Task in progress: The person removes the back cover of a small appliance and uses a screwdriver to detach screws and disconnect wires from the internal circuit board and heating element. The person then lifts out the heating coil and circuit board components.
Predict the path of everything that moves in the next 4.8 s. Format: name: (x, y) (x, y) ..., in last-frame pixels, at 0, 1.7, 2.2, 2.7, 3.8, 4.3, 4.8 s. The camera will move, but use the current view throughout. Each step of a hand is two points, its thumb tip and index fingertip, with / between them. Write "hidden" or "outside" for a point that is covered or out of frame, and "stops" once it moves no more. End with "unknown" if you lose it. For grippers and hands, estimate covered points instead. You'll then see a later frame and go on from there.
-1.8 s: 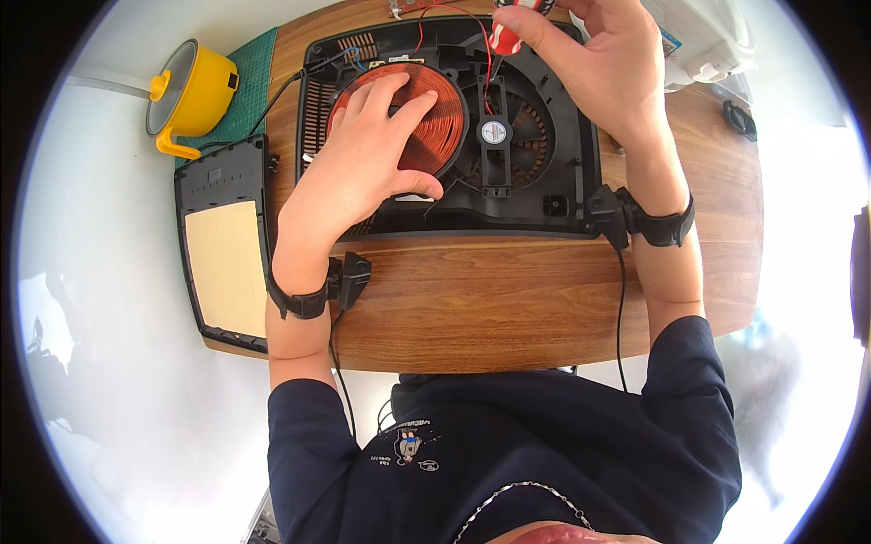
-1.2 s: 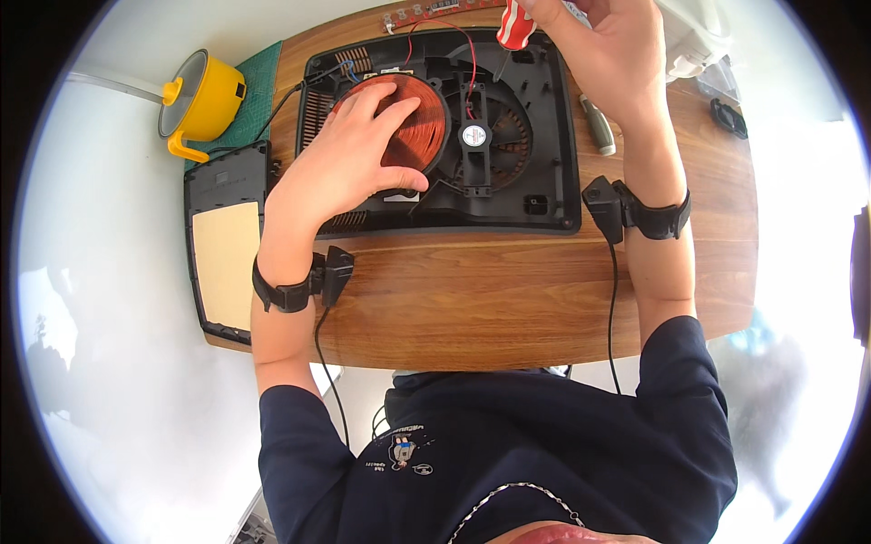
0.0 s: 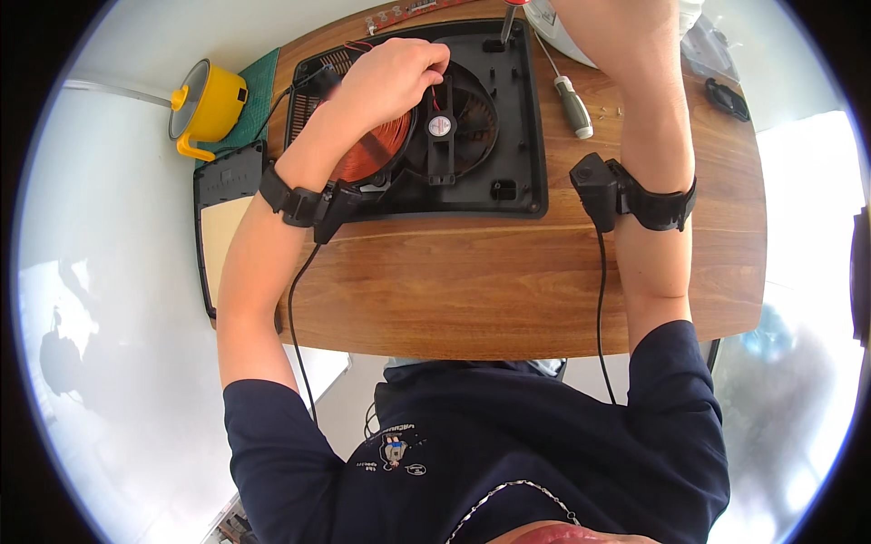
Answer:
screwdriver with stars-and-stripes handle: (512, 8) hidden hidden hidden outside outside outside
left hand: (436, 74)/(428, 69) (596, 92)/(593, 92) (547, 78)/(547, 71) (354, 176)/(341, 144) (295, 156)/(289, 147) (301, 149)/(293, 146) (292, 147)/(286, 140)

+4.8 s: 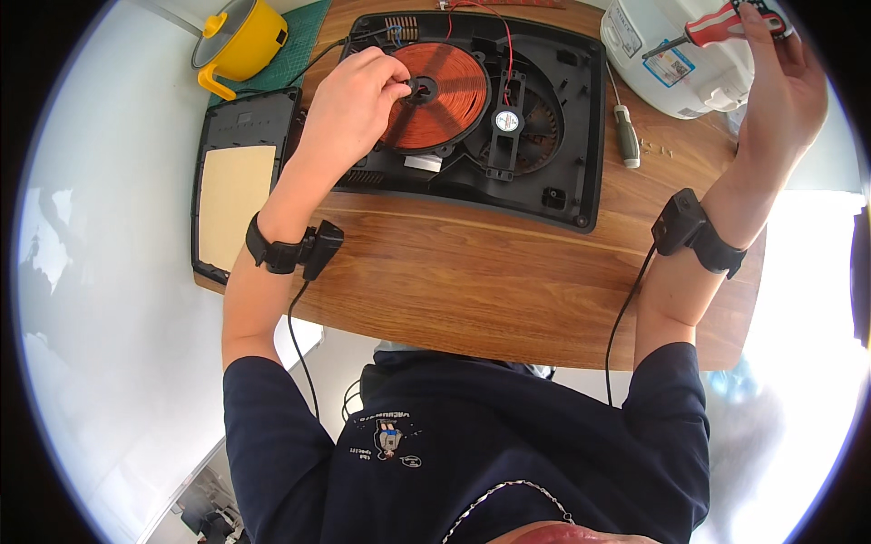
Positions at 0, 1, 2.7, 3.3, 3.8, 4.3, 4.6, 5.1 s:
screwdriver with stars-and-stripes handle: (711, 25) (696, 24) (705, 58) (710, 71) (725, 66) (732, 27) outside outside
black cooling fan with bracket: (506, 121) (506, 121) (503, 115) (517, 112) (473, 7) outside outside outside
left hand: (402, 85)/(397, 75) (415, 90)/(400, 85) (533, 179)/(542, 154) (563, 160)/(580, 132) outside outside outside outside

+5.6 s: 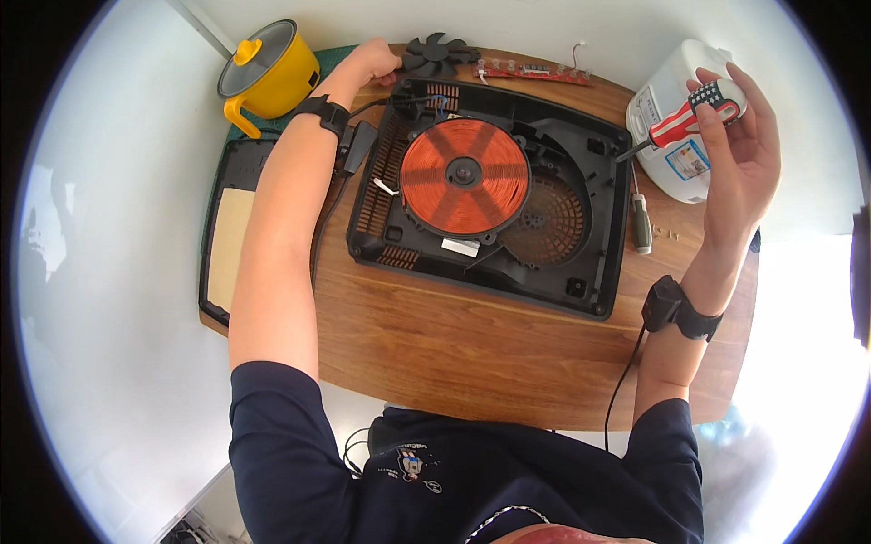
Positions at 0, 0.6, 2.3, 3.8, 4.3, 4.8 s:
screwdriver with stars-and-stripes handle: (676, 125) (653, 152) hidden (275, 162) (262, 174) (247, 182)
left hand: (400, 63)/(395, 70) (376, 90)/(373, 85) (322, 179)/(327, 171) (326, 177)/(329, 168) (311, 192)/(315, 181) (307, 189)/(310, 180)
right hand: (704, 105)/(725, 70) (684, 131)/(712, 87) unknown

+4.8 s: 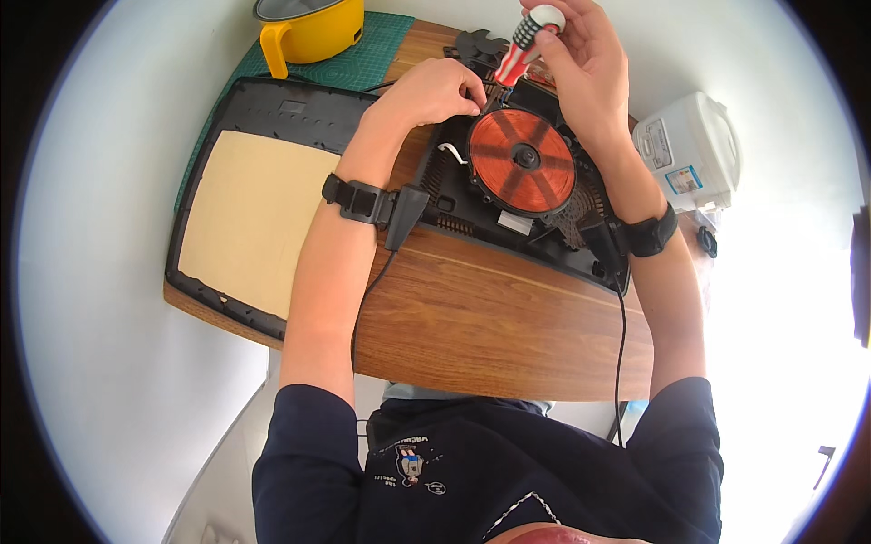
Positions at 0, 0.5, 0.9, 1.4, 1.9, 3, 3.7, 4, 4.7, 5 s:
screwdriver with stars-and-stripes handle: (516, 60) (511, 63) (505, 63) (518, 58) (515, 66) (506, 66) (505, 72) (513, 79) (658, 174) (694, 190)
left hand: (474, 111)/(474, 104) (472, 112)/(472, 105) (471, 111)/(471, 105) (473, 111)/(473, 104) (474, 110)/(474, 103) (468, 116)/(470, 110) (464, 116)/(466, 110) (465, 119)/(468, 113) (486, 106)/(483, 108) (545, 109)/(542, 104)
right hand: (533, 31)/outside (530, 38)/outside (526, 36)/outside (537, 32)/outside (536, 40)/outside (514, 33)/outside (517, 43)/outside (541, 61)/(531, 7) (710, 180)/(716, 148) (732, 199)/(737, 175)

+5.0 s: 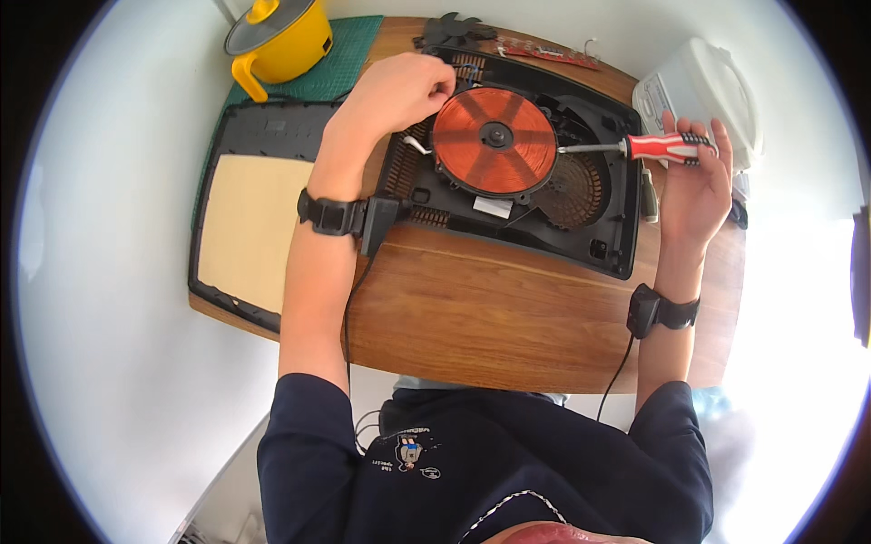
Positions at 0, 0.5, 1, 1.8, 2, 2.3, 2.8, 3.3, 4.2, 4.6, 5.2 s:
screwdriver with stars-and-stripes handle: (649, 147) (745, 160) (780, 192) (767, 188) stops
left hand: (439, 93)/(436, 88) (566, 94)/(560, 87) (598, 118)/(604, 111) (585, 114)/(589, 104) (585, 115)/(591, 108) (590, 114)/(591, 106) (586, 117)/(588, 109) (590, 116)/(594, 109) (588, 115)/(574, 106) (582, 109)/(564, 104) (586, 116)/(584, 109)
right hand: (705, 152)/(710, 119) (783, 167)/(782, 143) (809, 200)/(811, 181) (797, 193)/(802, 177) (797, 193)/(802, 177) (796, 193)/(802, 177) (798, 197)/(804, 182) (794, 192)/(800, 179) (794, 192)/(800, 178) (795, 194)/(800, 180) (797, 199)/(802, 181)

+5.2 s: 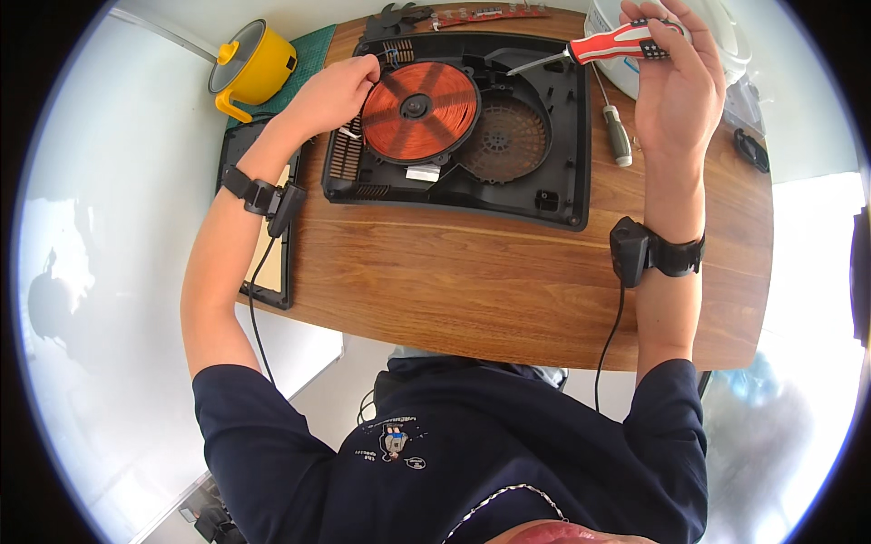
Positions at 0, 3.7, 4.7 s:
screwdriver with stars-and-stripes handle: (599, 46) (661, 74) (658, 79)
left hand: (370, 80)/(370, 74) (451, 166)/(418, 88) (439, 140)/(413, 104)
right hand: (667, 28)/outside (729, 47)/(731, 23) (729, 46)/(731, 23)

